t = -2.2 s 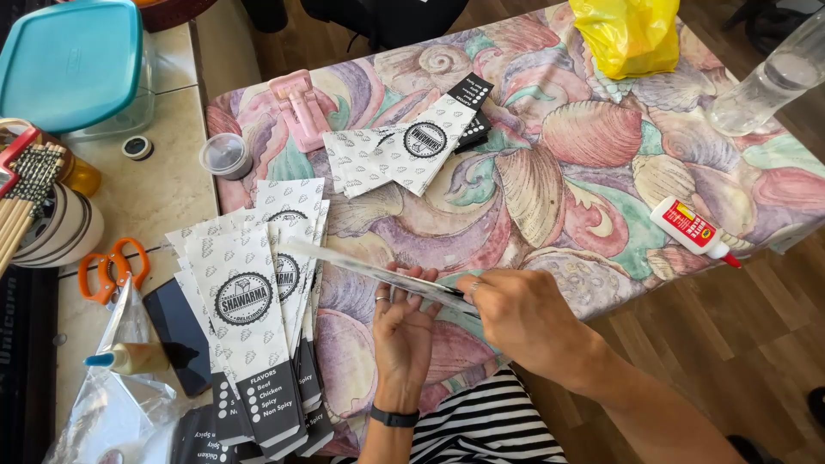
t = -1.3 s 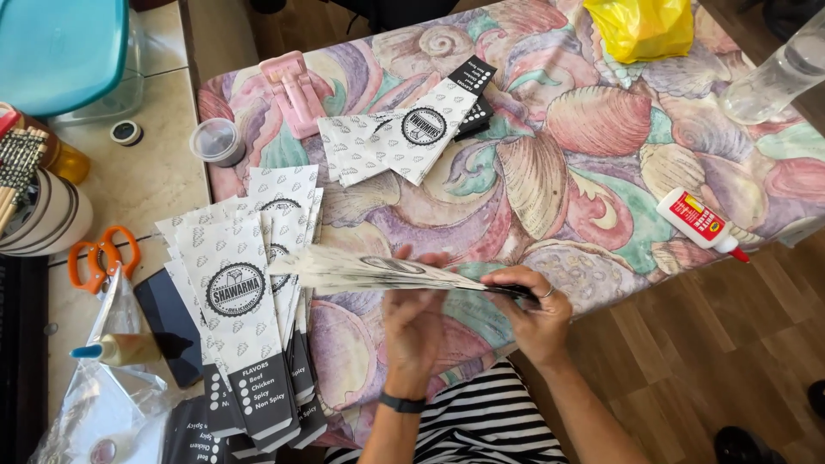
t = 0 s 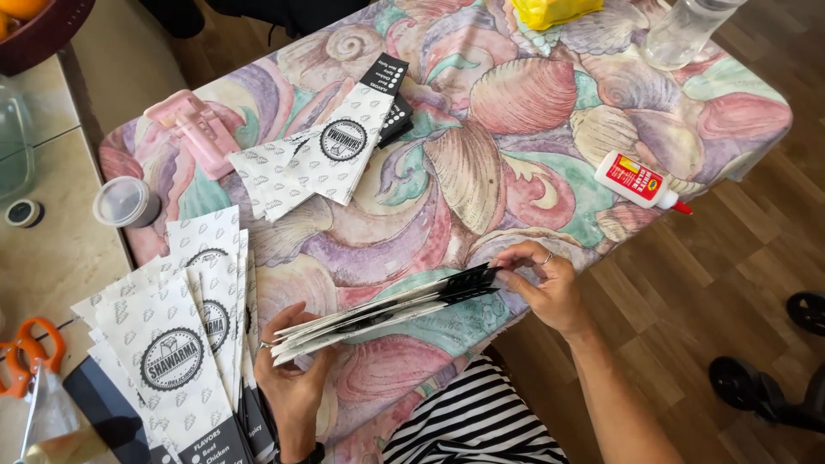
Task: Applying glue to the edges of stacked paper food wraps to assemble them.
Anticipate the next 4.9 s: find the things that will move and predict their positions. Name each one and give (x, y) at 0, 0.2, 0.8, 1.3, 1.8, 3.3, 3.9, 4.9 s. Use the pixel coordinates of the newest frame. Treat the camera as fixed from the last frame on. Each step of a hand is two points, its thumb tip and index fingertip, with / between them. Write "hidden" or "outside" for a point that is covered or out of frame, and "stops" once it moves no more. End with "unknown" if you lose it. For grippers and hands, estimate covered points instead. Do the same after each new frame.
stack of printed shawarma wraps: (384, 313) (384, 311) (383, 315) (381, 317) (381, 316) (385, 332) (392, 337) outside
left hand: (336, 339)/(303, 303) (333, 341)/(303, 306) (329, 339)/(299, 315) (331, 334)/(300, 316) (333, 335)/(302, 318) (333, 351)/(299, 325) (341, 360)/(321, 338) (439, 463)/outside
right hand: (498, 274)/(499, 260) (511, 273)/(514, 259) (517, 271)/(510, 266) (506, 283)/(501, 273) (502, 279)/(498, 272) (480, 298)/(482, 291) (496, 309)/(493, 303) (509, 450)/(509, 444)

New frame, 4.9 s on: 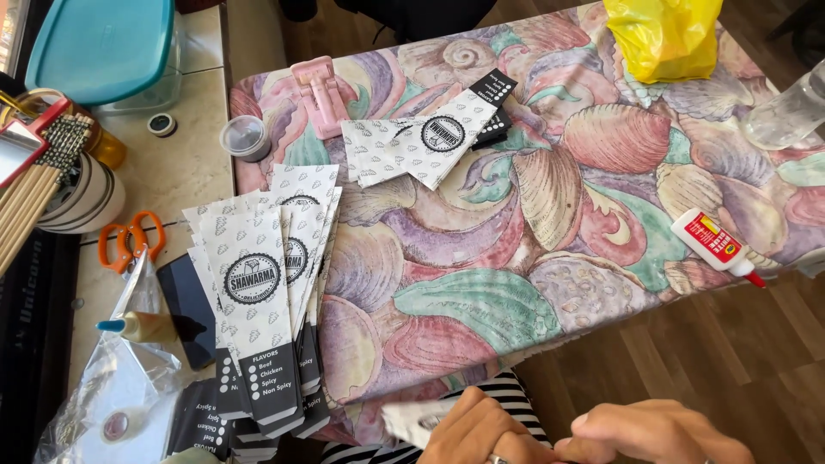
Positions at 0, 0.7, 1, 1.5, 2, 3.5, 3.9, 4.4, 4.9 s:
stack of printed shawarma wraps: (432, 423) (421, 412) (483, 440) (489, 428) (471, 406) (465, 297) (475, 177) (448, 140) (439, 102)
left hand: (517, 418)/outside (541, 424)/(507, 441) (494, 426)/(502, 424) (509, 410)/(503, 409) (518, 400)/(503, 399) (419, 323)/(395, 273) (412, 201)/(370, 170) (413, 165)/(375, 138) (405, 137)/(376, 137)
right hand: (577, 431)/(579, 425) (528, 436)/(526, 429) (532, 444)/(534, 435) (564, 418)/(534, 385) (538, 427)/(522, 380) (543, 301)/(538, 293) (546, 145)/(562, 112) (507, 98)/(511, 75) (533, 53)/(539, 28)

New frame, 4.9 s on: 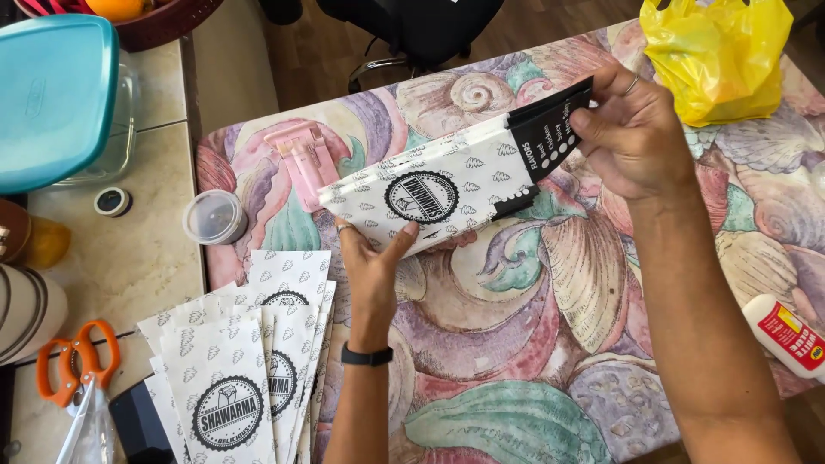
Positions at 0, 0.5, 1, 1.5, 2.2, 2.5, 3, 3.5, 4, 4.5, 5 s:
stack of printed shawarma wraps: (451, 180) (433, 203) (432, 207) stops
small pile of printed shawarma wraps: (445, 224) (437, 231) (437, 234) (442, 242) stops
large loose pile of shawarma wraps: (239, 380) (239, 380) (239, 380) (266, 391) (267, 421) (253, 423) stops
black and white shawarma wrap: hidden hidden hidden hidden (392, 417) (444, 397) (454, 408) (454, 406) (454, 408) (622, 342) (664, 334)
black and white shawarma wrap: hidden hidden hidden hidden (318, 442) (313, 446) (313, 446) (313, 446) (313, 446) (334, 433) (480, 381)
left hand: (409, 224)/(372, 216) (378, 236)/(321, 198) (383, 260)/(344, 173) (239, 450)/(222, 381) (319, 450)/(281, 410) outside/(394, 462) outside outside outside outside/(411, 460) outside
right hand: (574, 119)/(583, 89) (512, 177)/(532, 140) (520, 215)/(484, 158) (522, 317)/(518, 273) outside/(398, 428) outside/(482, 447) outside outside outside (661, 434)/(646, 410) outside

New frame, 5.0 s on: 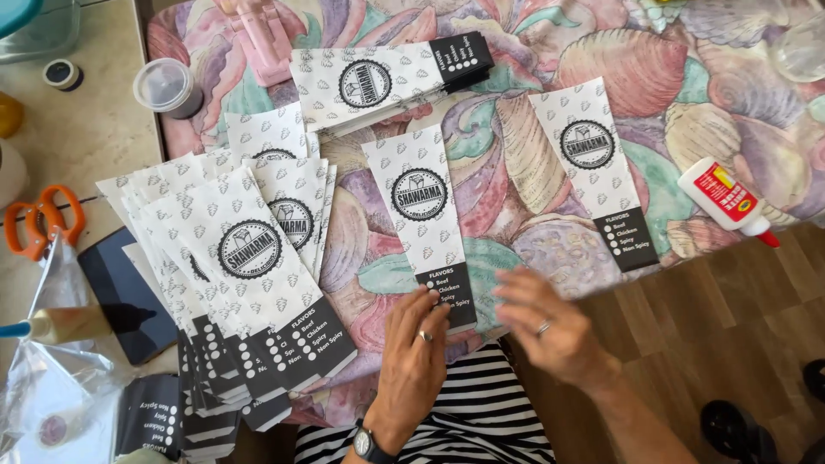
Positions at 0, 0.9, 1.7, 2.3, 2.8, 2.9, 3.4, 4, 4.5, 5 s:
black and white shawarma wrap: (598, 174) (598, 174) (622, 165) (634, 163) (623, 168) stops
black and white shawarma wrap: (425, 226) (426, 229) (563, 182) (582, 177) stops
black and white shawarma wrap: (266, 273) (266, 273) (266, 273) (266, 273) (282, 273) (339, 260) (419, 226) (442, 223) stops
left hand: (445, 323)/(448, 305) (451, 325)/(449, 321) (568, 282)/(573, 247) (602, 274)/(604, 240) (303, 336)/(296, 276) (356, 320)/(345, 271) (347, 302)/(329, 263) (489, 332)/(476, 318) (482, 327)/(477, 325) (477, 318)/(475, 315)
right hand: (502, 315)/(497, 304) (472, 322)/(475, 320) (641, 252)/(642, 238) (659, 252)/(660, 241) (634, 268)/(631, 262) (564, 283)/(560, 274) (465, 312)/(462, 285) (492, 331)/(485, 310) (494, 323)/(495, 318) (487, 315)/(496, 311)

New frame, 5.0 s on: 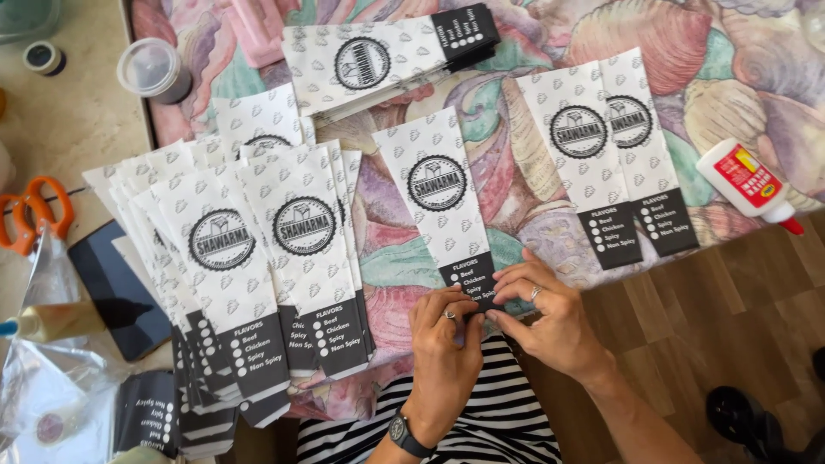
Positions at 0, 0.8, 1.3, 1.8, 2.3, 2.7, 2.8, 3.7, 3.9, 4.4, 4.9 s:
black and white shawarma wrap: (446, 214) (532, 186) (550, 182) (541, 184) stops
black and white shawarma wrap: (314, 256) (314, 256) (314, 256) (368, 248) (443, 221) (442, 220) (442, 222) (442, 219) (463, 211) (490, 203) (486, 203)
left hand: (478, 313)/(475, 309) (543, 287)/(559, 259) (552, 279)/(569, 256) (367, 330)/(391, 275) (385, 300)/(381, 265) (481, 338)/(472, 323) (477, 335)/(469, 323) (462, 317)/(473, 290) (489, 310)/(497, 282) (510, 302)/(525, 272) (356, 336)/(367, 282)
right hand: (489, 310)/(497, 306) (625, 264)/(626, 249) (638, 267)/(641, 252) (554, 296)/(553, 281) (469, 338)/(463, 305) (489, 331)/(488, 317) (490, 331)/(488, 317) (549, 297)/(537, 285) (574, 286)/(574, 270) (580, 288)/(578, 275) (552, 299)/(552, 288)

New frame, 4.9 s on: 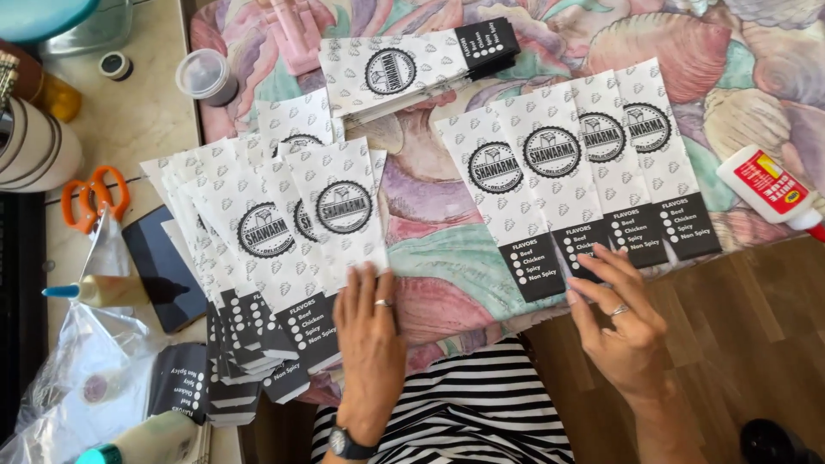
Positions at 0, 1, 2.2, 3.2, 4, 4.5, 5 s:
black and white shawarma wrap: (352, 238) (421, 224) (464, 210) stops
black and white shawarma wrap: hidden (336, 242) (336, 242) (400, 229) stops
left hand: (377, 322)/(390, 269) (455, 330)/(450, 318) (489, 313)/(490, 282) (419, 311)/(414, 291) (430, 333)/(426, 325) (426, 331)/(423, 329) (416, 326)/(422, 317)
right hand: (569, 291)/(568, 280) (468, 328)/(460, 311) (538, 298)/(538, 278) (433, 341)/(427, 316) (441, 332)/(434, 317) (443, 327)/(439, 324) (447, 317)/(441, 320)

